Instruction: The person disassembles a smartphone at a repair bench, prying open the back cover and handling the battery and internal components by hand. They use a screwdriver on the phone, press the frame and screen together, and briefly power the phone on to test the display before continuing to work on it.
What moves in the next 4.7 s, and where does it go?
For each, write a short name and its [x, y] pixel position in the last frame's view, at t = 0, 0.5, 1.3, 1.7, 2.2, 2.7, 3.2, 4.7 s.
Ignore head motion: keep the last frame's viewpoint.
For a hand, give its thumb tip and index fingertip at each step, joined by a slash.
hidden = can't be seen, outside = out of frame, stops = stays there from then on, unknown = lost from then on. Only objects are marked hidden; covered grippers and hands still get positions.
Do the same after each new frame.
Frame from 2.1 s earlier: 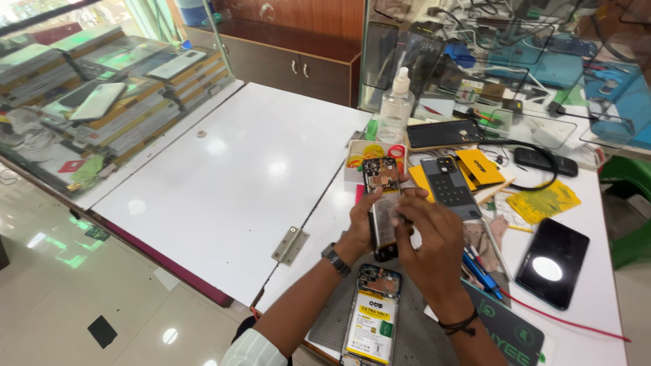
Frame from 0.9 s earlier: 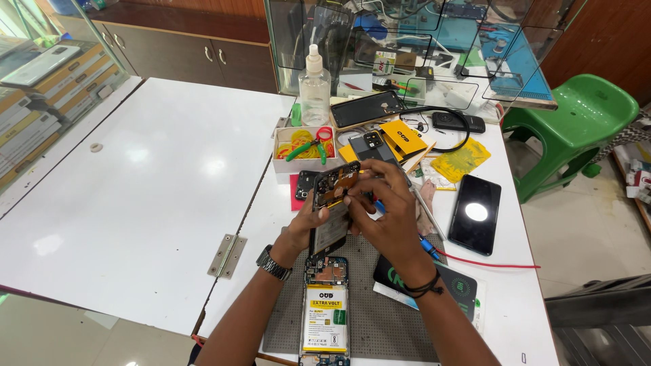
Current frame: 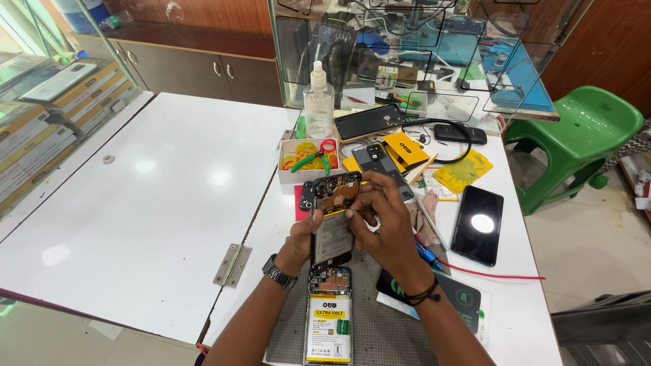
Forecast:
left hand: [315, 210]/[356, 204] [330, 216]/[354, 191] [321, 210]/[360, 193] [324, 213]/[351, 195] [327, 214]/[359, 190] [335, 216]/[362, 192] [340, 211]/[365, 204] [320, 209]/[352, 199]

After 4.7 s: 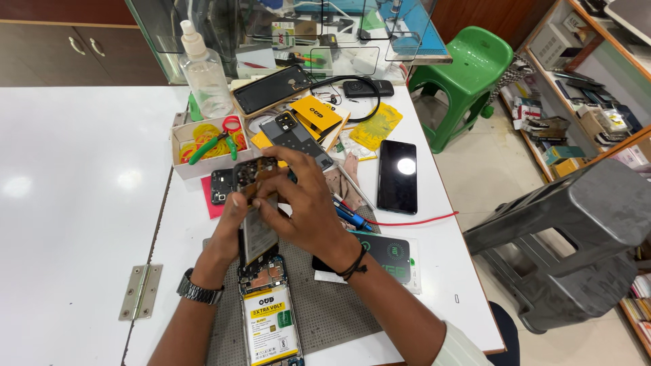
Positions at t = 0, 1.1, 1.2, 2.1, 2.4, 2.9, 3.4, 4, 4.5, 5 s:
left hand: [232, 201]/[271, 179] [235, 199]/[267, 172] [236, 198]/[267, 172] [244, 197]/[273, 172] [244, 198]/[273, 171] [243, 198]/[272, 173] [242, 193]/[272, 169] stops
right hand: [259, 204]/[268, 195] [364, 189]/[402, 181] [366, 190]/[402, 181] [396, 155]/[408, 186] [396, 153]/[409, 185] [397, 152]/[408, 183] [398, 148]/[409, 178] [393, 166]/[408, 178] [408, 169]/[410, 166] [404, 166]/[408, 169]

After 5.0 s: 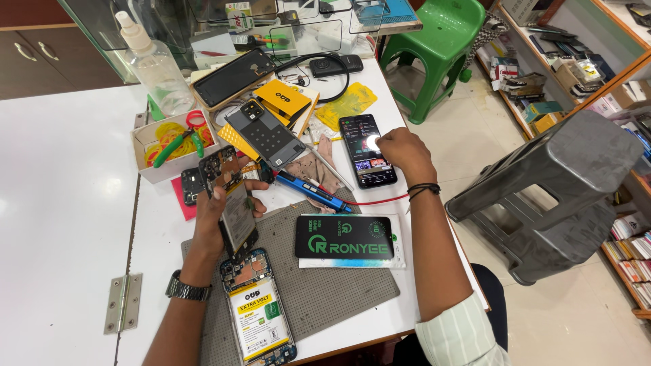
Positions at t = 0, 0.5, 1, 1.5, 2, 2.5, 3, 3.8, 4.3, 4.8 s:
opened black smartphone frame: [232, 203] [234, 202] [234, 202] [239, 200] [243, 205] [248, 205] [248, 206] [226, 199] [224, 197] [220, 196]
white phone battery with yellow edges: [237, 216] [240, 215] [239, 218] [236, 221] [209, 239] [212, 240] [209, 243] [186, 229] [185, 231] [202, 228]
phone motherboard with copper shielding: [220, 168] [222, 167] [223, 168] [230, 169] [242, 176] [247, 175] [246, 176] [209, 169] [207, 170] [202, 167]
left hand: [214, 188]/[244, 160] [217, 188]/[246, 161] [217, 190]/[246, 161] [213, 182]/[246, 162] [206, 189]/[262, 164] [217, 194]/[269, 164] [215, 196]/[268, 164] [176, 184]/[244, 153] [174, 188]/[233, 150] [171, 184]/[225, 153]
right hand: [379, 142]/[384, 145] [349, 157]/[385, 148] [353, 144]/[387, 138] [244, 219]/[246, 193] [247, 205]/[251, 193] [249, 204]/[252, 197] [250, 204]/[251, 195] [243, 225]/[246, 221] [248, 202]/[252, 186] [267, 196]/[271, 192]

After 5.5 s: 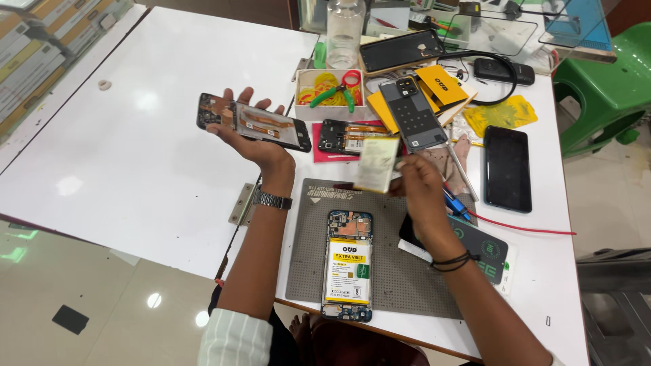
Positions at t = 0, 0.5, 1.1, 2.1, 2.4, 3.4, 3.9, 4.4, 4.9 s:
opened black smartphone frame: [254, 123] [287, 123] [313, 123] [379, 155] [377, 153] [373, 166] [380, 183] stops
white phone battery with yellow edges: [376, 165] [325, 187] [320, 177] stops
phone motherboard with copper shielding: [215, 112] [257, 99] [296, 103] [402, 165] [400, 162] [378, 140] [383, 142] stops
left hand: [212, 131]/[229, 93] [252, 117]/[273, 84] [300, 139]/[307, 80] [388, 178]/[381, 117] [398, 187]/[387, 119] [377, 161]/[395, 138] [357, 135]/[393, 144] [362, 135]/[403, 149] [351, 130]/[402, 143]
right hand: [402, 166]/[395, 166] [347, 215]/[333, 174] [364, 178]/[364, 164] [382, 172]/[380, 169] [419, 165]/[386, 183] [394, 173]/[394, 152] [394, 169]/[406, 143] [395, 165]/[410, 146] [396, 164]/[408, 151]

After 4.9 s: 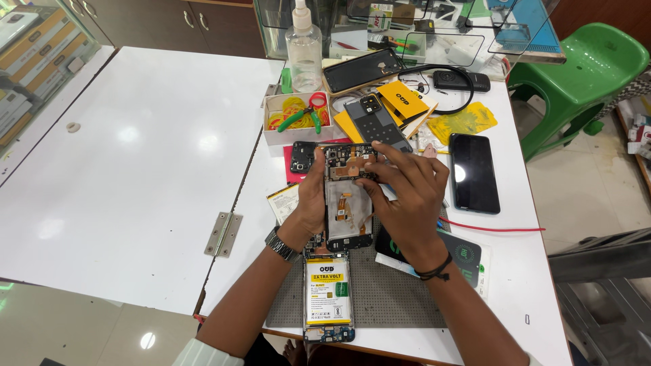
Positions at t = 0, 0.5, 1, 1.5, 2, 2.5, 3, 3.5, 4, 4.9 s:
opened black smartphone frame: [349, 197] [348, 197] [344, 195] [342, 188] [346, 194] [335, 184] [323, 177] [338, 193] stops
phone motherboard with copper shielding: [349, 163] [347, 162] [342, 159] [336, 154] [345, 161] [327, 148] [312, 145] [344, 158] [370, 196] [392, 176]
left hand: [316, 151]/[367, 159] [315, 151]/[364, 159] [349, 165]/[365, 155] [336, 153]/[360, 149] [348, 161]/[366, 156] [329, 151]/[348, 144] [304, 143]/[331, 139] [332, 150]/[366, 166] [335, 157]/[358, 181] [347, 166]/[351, 154]
right hand: [361, 180]/[370, 167] [357, 182]/[367, 169] [360, 180]/[361, 163] [371, 170]/[371, 160] [374, 168]/[374, 165] [365, 171]/[366, 162] [340, 193]/[342, 174] [346, 185]/[365, 145] [365, 177]/[369, 147] [365, 178]/[373, 171]

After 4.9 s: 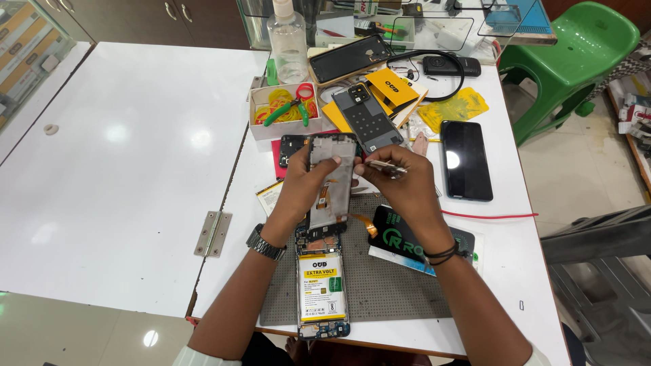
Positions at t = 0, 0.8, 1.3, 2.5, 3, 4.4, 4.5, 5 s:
opened black smartphone frame: [331, 186] [338, 202] [339, 194] [338, 192] [343, 195] [336, 189] [327, 173] [228, 131]
phone motherboard with copper shielding: [384, 167] [367, 166] [342, 146] [346, 151] [353, 159] [359, 141] [379, 131] [323, 183]
left hand: [338, 158]/[342, 146] [356, 169]/[350, 151] [344, 155]/[337, 155] [351, 162]/[335, 164] [358, 171]/[340, 170] [338, 156]/[332, 140] [315, 141]/[321, 129] [194, 142]/[183, 130]
right hand: [356, 170]/[364, 162] [355, 188]/[359, 171] [357, 167]/[373, 145] [366, 159]/[368, 156] [375, 160]/[376, 163] [388, 148]/[384, 145] [405, 141]/[399, 142] [345, 180]/[341, 181]

